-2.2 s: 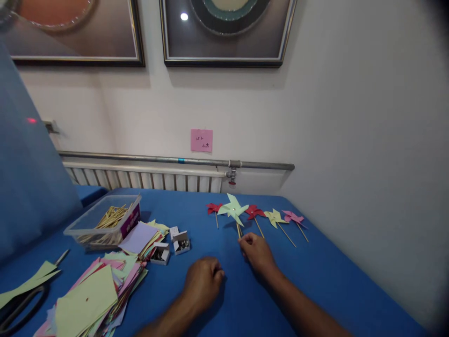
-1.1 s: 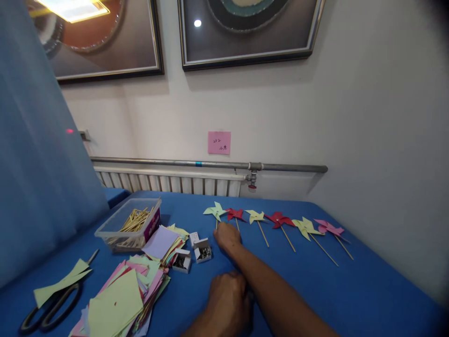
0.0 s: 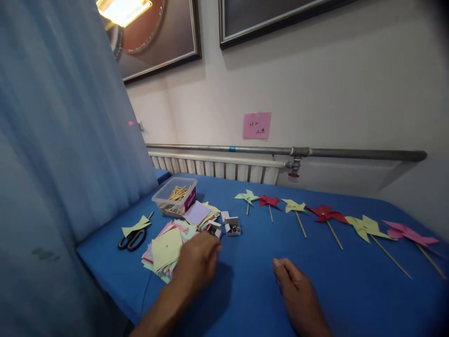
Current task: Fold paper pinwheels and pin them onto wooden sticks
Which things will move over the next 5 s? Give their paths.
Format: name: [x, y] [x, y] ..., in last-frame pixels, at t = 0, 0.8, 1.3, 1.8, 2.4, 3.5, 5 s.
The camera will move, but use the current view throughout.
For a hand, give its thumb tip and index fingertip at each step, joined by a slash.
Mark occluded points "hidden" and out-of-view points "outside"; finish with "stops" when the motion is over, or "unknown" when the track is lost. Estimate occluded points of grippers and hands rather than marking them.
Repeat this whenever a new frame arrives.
pale yellow slit paper square: [167, 247] [168, 247] [163, 245] [253, 239] [269, 261] [273, 258] [278, 264]
left hand: [215, 244]/[219, 250] [157, 245]/[154, 241] [149, 236]/[147, 238] [248, 217]/[237, 213] [265, 238]/[257, 234] [267, 240]/[259, 242] [267, 252]/[271, 260]
right hand: [273, 257]/[280, 279] [270, 257]/[279, 279] [269, 257]/[280, 279] [295, 251]/[266, 246] [276, 253]/[265, 249] [277, 251]/[270, 245] [277, 253]/[268, 251]

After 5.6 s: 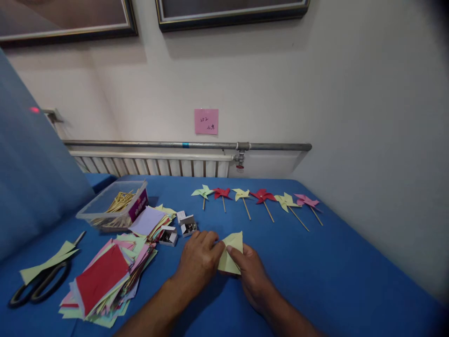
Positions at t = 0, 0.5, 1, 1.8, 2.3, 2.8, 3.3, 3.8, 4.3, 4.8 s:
left hand: [218, 245]/[222, 249] [214, 233]/[214, 233] [212, 238]/[214, 243] [218, 242]/[220, 249] [221, 243]/[221, 247] [220, 245]/[224, 247] [216, 233]/[211, 230] [213, 238]/[216, 244] [220, 241]/[224, 249] [222, 242]/[223, 249]

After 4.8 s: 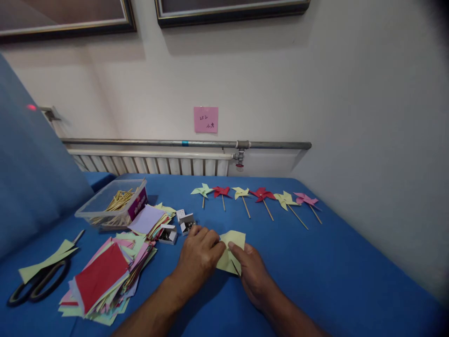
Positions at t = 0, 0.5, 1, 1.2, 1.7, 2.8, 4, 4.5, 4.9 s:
pale yellow slit paper square: [229, 249] [229, 250] [228, 247] [227, 247] [223, 251] [221, 261] [225, 242] [225, 246] [228, 248]
left hand: [222, 240]/[222, 247] [223, 242]/[222, 247] [216, 235]/[219, 241] [217, 234]/[215, 246] [226, 250]/[217, 250] [223, 259]/[219, 247] [227, 242]/[219, 235] [216, 232]/[212, 232] [213, 238]/[216, 242]
right hand: [226, 239]/[221, 243] [224, 243]/[222, 242] [225, 241]/[221, 238] [225, 243]/[221, 240] [220, 247]/[217, 243] [218, 258]/[216, 254] [224, 238]/[220, 230] [223, 242]/[219, 237] [224, 243]/[220, 241]

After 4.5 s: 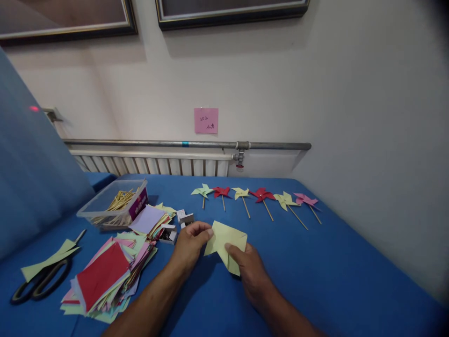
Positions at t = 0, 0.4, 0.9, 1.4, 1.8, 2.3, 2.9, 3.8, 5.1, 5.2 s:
pale yellow slit paper square: [225, 245] [228, 247] [232, 250] [231, 250] [231, 249] [227, 246] [224, 252] [217, 238] [213, 232] [213, 231]
left hand: [216, 231]/[212, 232] [214, 237]/[216, 242] [220, 242]/[227, 249] [219, 244]/[225, 251] [220, 243]/[224, 250] [209, 225]/[209, 236] [226, 255]/[228, 249] [218, 234]/[224, 234] [217, 229]/[218, 229] [215, 229]/[217, 230]
right hand: [223, 242]/[219, 236] [224, 243]/[220, 241] [224, 245]/[224, 248] [224, 243]/[224, 246] [225, 238]/[224, 245] [225, 243]/[222, 240] [219, 251]/[217, 248] [236, 235]/[218, 227] [220, 244]/[217, 237] [216, 249]/[215, 239]

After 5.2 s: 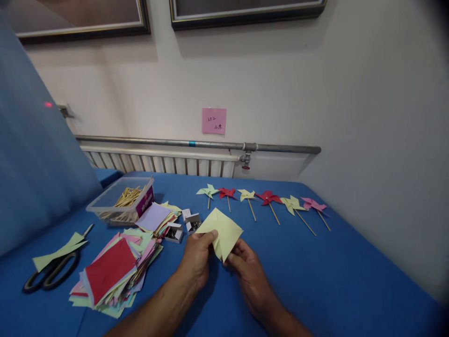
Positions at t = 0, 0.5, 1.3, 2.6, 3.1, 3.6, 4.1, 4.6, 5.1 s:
pale yellow slit paper square: [220, 232] [225, 234] [230, 237] [228, 242] [230, 243] [234, 244] [238, 244] stops
left hand: [222, 230]/[224, 231] [231, 233]/[229, 232] [236, 238]/[231, 231] unknown
right hand: [223, 250]/[221, 240] [230, 239]/[224, 237] [231, 238]/[229, 230] [224, 244]/[221, 236] [228, 243]/[225, 235] [228, 243]/[224, 236] [229, 245]/[227, 241] [232, 243]/[230, 241] [234, 241]/[230, 239]

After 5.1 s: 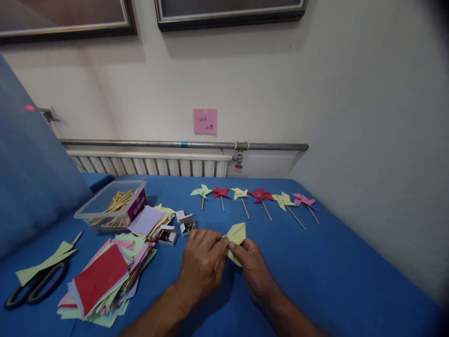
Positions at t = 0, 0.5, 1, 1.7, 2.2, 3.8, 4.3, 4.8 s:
pale yellow slit paper square: [234, 241] [231, 238] [223, 245] [222, 247] [221, 259] [223, 243] [230, 243] [231, 243]
left hand: [223, 246]/[230, 241] [214, 233]/[214, 232] [224, 248]/[218, 250] [222, 244]/[218, 240] [219, 262]/[225, 254] [216, 234]/[210, 235] [217, 242]/[225, 247] [222, 241]/[227, 243]
right hand: [226, 240]/[223, 238] [229, 236]/[223, 233] [223, 244]/[216, 240] [222, 246]/[216, 241] [223, 261]/[218, 263] unknown

